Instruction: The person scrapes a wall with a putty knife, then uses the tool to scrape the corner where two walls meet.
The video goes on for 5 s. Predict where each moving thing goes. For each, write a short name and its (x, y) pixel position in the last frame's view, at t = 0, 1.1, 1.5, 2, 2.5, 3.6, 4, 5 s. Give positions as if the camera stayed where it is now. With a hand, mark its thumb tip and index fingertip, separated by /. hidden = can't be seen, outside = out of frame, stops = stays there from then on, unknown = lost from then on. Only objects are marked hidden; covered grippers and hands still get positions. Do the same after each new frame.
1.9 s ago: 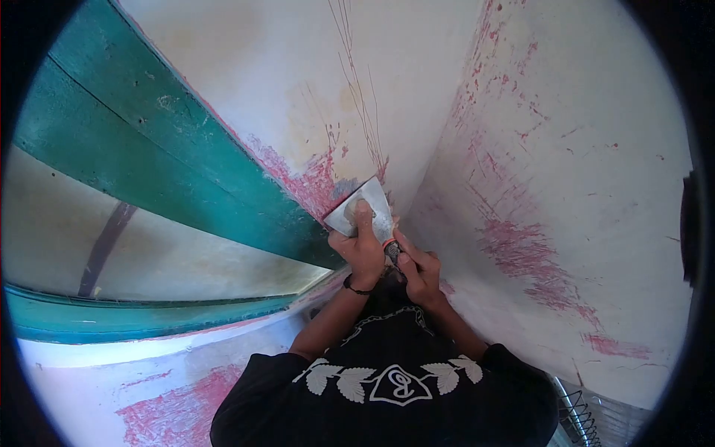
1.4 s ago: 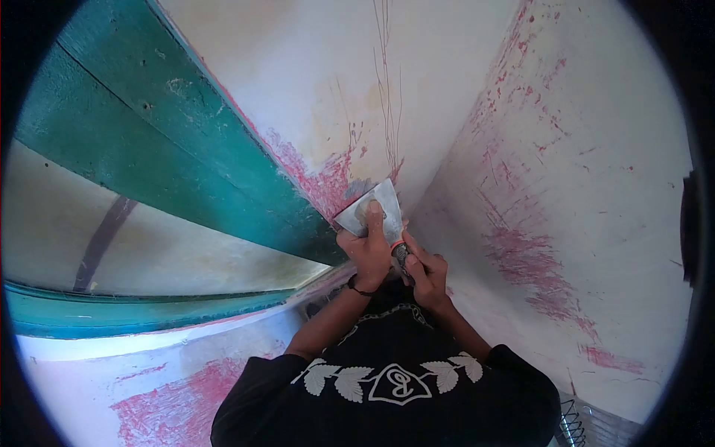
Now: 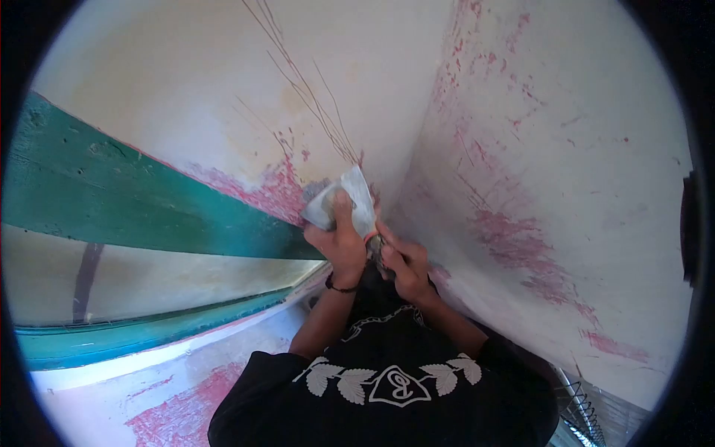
wide metal putty knife: (361, 216) (355, 188) (404, 237) (402, 246) (402, 243) (367, 222) stops
left hand: (340, 191)/(351, 192) (321, 162)/(342, 158) (386, 218)/(394, 218) (385, 233)/(400, 236) (398, 225)/(408, 223) (357, 205)/(365, 204) (359, 209)/(367, 208) (362, 204)/(366, 201)
right hand: (385, 250)/(377, 224) (392, 226)/(379, 195) (423, 260)/(425, 241) (414, 259)/(419, 245) (423, 264)/(416, 255) (376, 250)/(379, 223) (379, 252)/(382, 224) (382, 251)/(385, 225)

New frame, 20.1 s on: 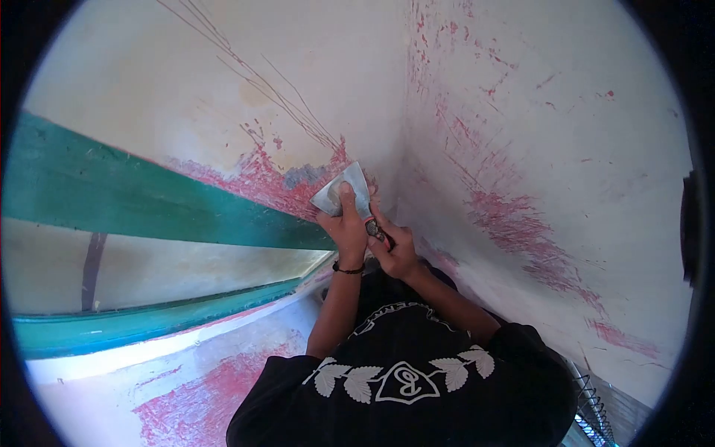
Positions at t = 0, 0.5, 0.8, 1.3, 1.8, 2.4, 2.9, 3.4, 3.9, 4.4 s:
right hand: (375, 234)/(375, 203) (383, 235)/(382, 207) (376, 245)/(378, 213) stops

